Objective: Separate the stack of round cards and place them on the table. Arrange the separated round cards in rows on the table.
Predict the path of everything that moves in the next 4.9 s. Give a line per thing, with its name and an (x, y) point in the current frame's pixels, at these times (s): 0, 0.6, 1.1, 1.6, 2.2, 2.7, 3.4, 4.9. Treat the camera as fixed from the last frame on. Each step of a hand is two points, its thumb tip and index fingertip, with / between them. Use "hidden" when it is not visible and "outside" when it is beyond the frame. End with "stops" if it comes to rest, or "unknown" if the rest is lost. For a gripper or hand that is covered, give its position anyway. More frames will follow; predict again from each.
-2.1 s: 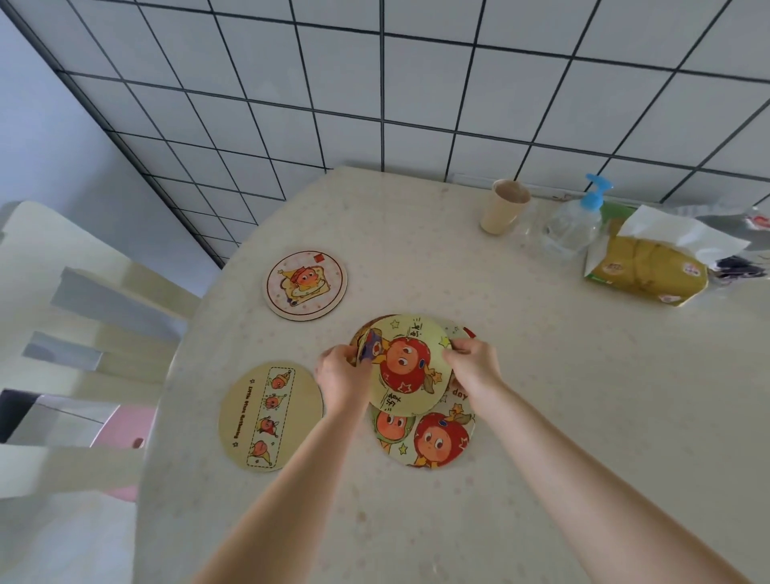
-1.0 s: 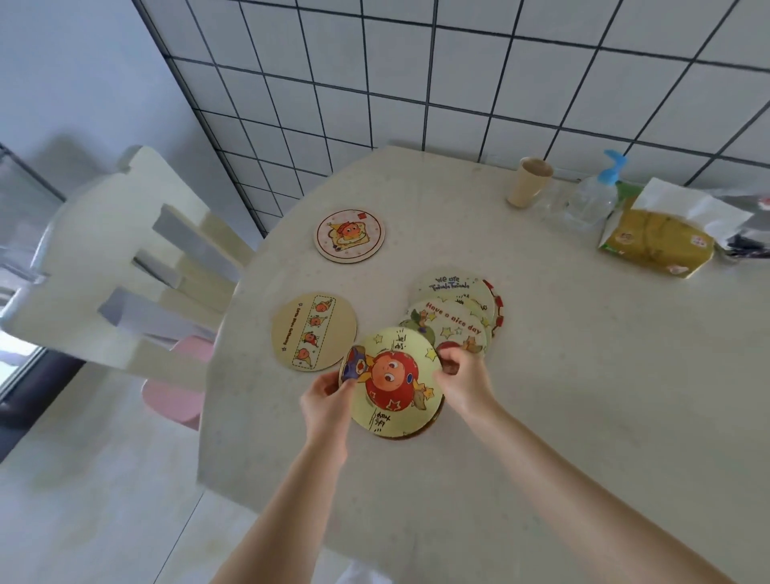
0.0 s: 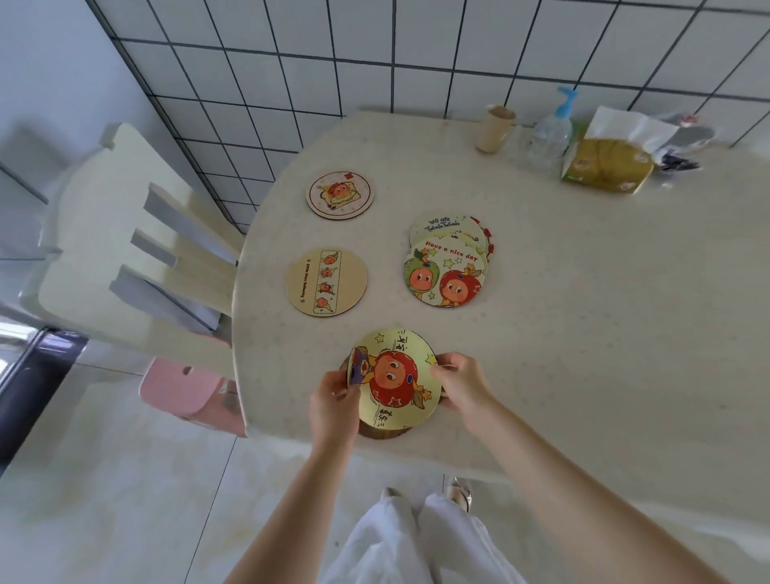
green round card with red apple character: (395, 378) (518, 413) (527, 418) stops
"Have a nice day" round card: (444, 273) (444, 273) (444, 273) (444, 273) (445, 273) (450, 273) (516, 310) (725, 446)
green round card with green apple character: (457, 237) (457, 237) (457, 237) (457, 237) (457, 237) (460, 235) hidden (713, 446)
left hand: (355, 380)/(355, 378) (493, 403)/(487, 405) (486, 419)/(488, 405) (444, 308)/(441, 294) (416, 269)/(407, 257) (424, 261)/(421, 256) (499, 301)/(498, 295) (763, 461)/(763, 461)
right hand: (432, 368)/(427, 365) (570, 410)/(556, 397) (595, 398)/(581, 388) (534, 302)/(524, 299) (485, 270)/(481, 271) (484, 260)/(484, 259) (561, 287)/(558, 288) outside

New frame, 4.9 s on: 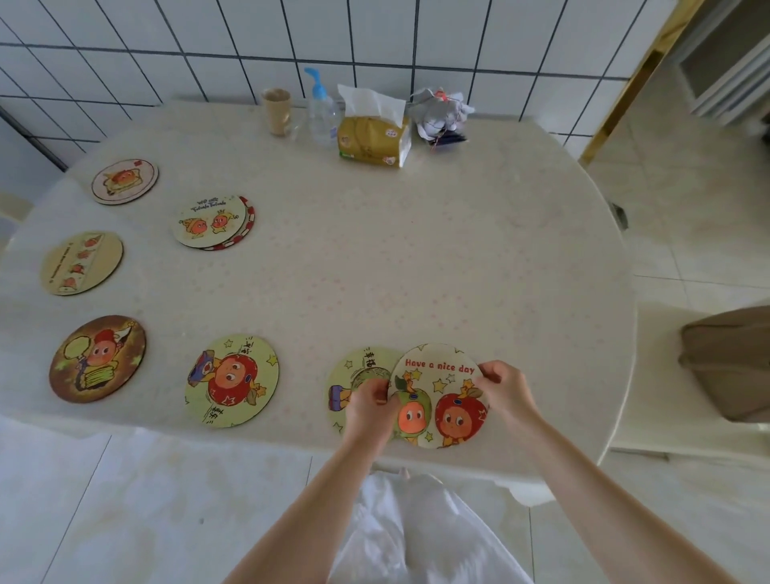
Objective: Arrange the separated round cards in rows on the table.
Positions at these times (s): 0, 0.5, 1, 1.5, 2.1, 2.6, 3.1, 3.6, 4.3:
"Have a nice day" round card: (439, 395) (506, 418) (489, 422) stops
"We are Twinkle Twinkle" round card: (209, 220) (209, 220) (209, 220) (209, 220) (209, 220) (211, 216) (207, 218) (206, 225) (321, 273)
round card with red checkered border: (245, 228) (245, 228) (245, 228) (245, 228) (245, 228) (229, 246) (238, 236) (247, 238) (364, 278)
left hand: (394, 398)/(398, 399) (466, 410)/(471, 400) (434, 387)/(438, 379) (264, 292)/(267, 285) (175, 228)/(164, 224) (186, 228)/(170, 220) (190, 224)/(186, 214) (189, 233)/(183, 225) (299, 281)/(289, 273)
right hand: (478, 377)/(470, 373) (552, 397)/(540, 387) (523, 362)/(512, 357) (334, 267)/(333, 271) (249, 217)/(259, 221) (239, 217)/(247, 219) (232, 207)/(230, 202) (236, 210)/(241, 203) (356, 262)/(359, 259)

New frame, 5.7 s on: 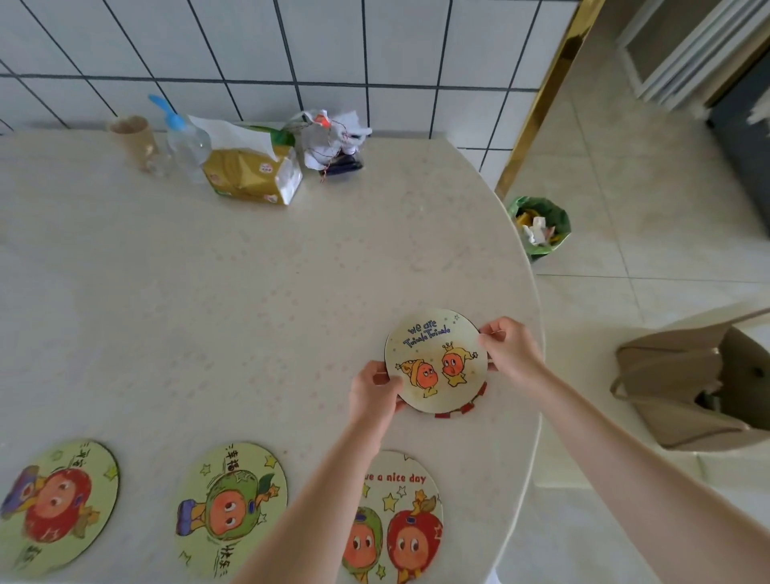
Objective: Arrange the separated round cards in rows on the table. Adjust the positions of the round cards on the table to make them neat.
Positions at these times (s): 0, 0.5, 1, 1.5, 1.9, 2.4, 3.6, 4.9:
"We are Twinkle Twinkle" round card: (436, 360) (439, 267) (430, 245) stops
round card with red checkered border: (458, 409) (441, 370) (441, 370) (441, 370) (441, 370) (441, 370) (432, 356) (430, 355)
left hand: (397, 383)/(400, 371) (404, 276)/(399, 260) (399, 254)/(397, 240) (388, 256)/(390, 239) (390, 253)/(392, 236) (399, 338)/(396, 319) (380, 360)/(382, 349) (327, 527)/(328, 487)
right hand: (481, 336)/(479, 334) (479, 256)/(480, 245) (469, 236)/(464, 226) (464, 234)/(460, 230) (475, 238)/(468, 232) (489, 337)/(483, 328) (485, 363)/(481, 353) (435, 520)/(432, 500)

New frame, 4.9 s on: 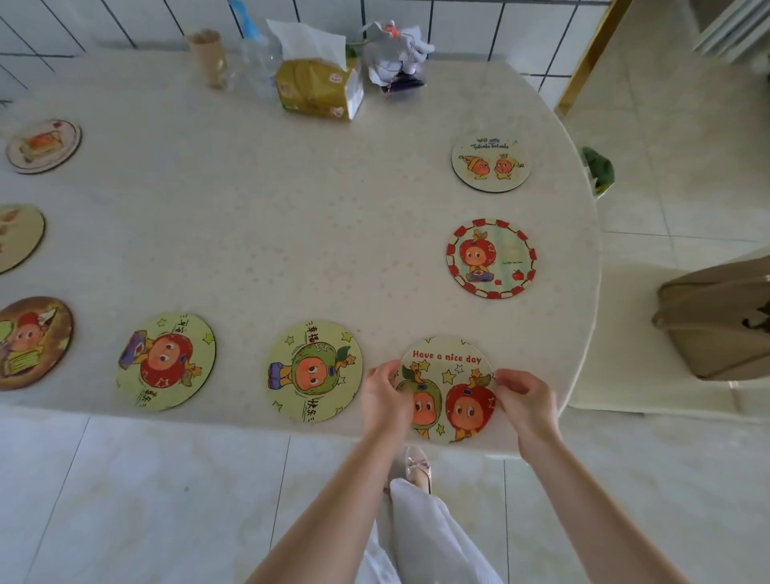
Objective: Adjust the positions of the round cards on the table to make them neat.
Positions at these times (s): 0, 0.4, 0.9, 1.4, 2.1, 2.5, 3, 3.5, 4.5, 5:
left hand: (400, 387)/(399, 359) (353, 391)/(359, 366) (282, 347)/(292, 312) (286, 334)/(291, 325) (251, 369)/(256, 371) (227, 363)/(238, 355) (149, 319)/(164, 305) (148, 324)/(170, 297) (101, 364)/(106, 349) (73, 356)/(90, 347)
right hand: (497, 388)/(494, 371) (459, 375)/(452, 363) (361, 405)/(352, 394) (345, 402)/(343, 390) (347, 349)/(348, 333) (340, 332)/(338, 327) (231, 359)/(222, 351) (186, 412)/(192, 403) (180, 321)/(181, 309) (175, 320)/(177, 311)

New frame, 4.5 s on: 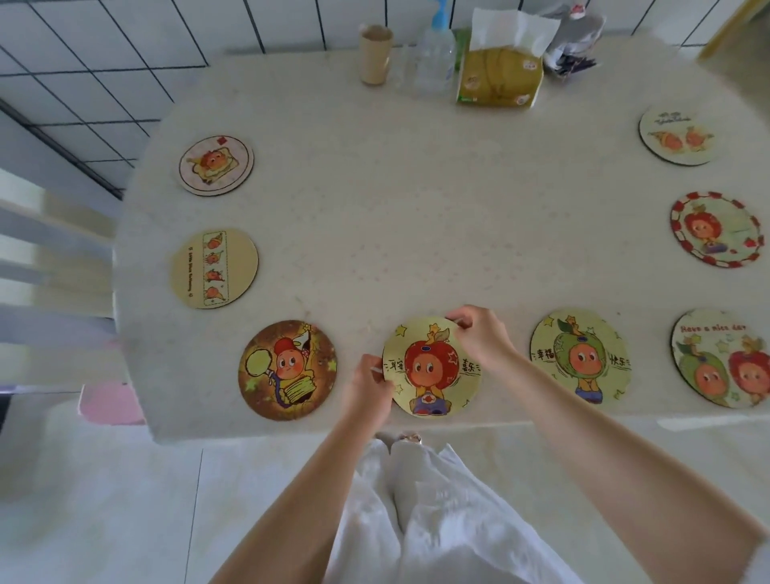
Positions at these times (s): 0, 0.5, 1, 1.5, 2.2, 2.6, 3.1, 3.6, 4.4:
brown round cartoon card: (288, 370) (288, 370) (288, 370) (291, 372) (278, 380) (280, 392) stops
left hand: (387, 381)/(385, 365) (357, 377)/(361, 366) (243, 382)/(240, 368) (241, 367)/(242, 358) (201, 352)/(211, 347) (172, 270)/(182, 266) (196, 236)/(198, 228) (184, 277)/(181, 276) (160, 240)/(167, 239)
right hand: (463, 328)/(447, 316) (455, 327)/(443, 318) (346, 341)/(341, 331) (327, 348)/(328, 344) (300, 352)/(298, 344) (225, 310)/(228, 307) (223, 295)/(229, 293) (250, 240)/(245, 231) (273, 212)/(264, 212)

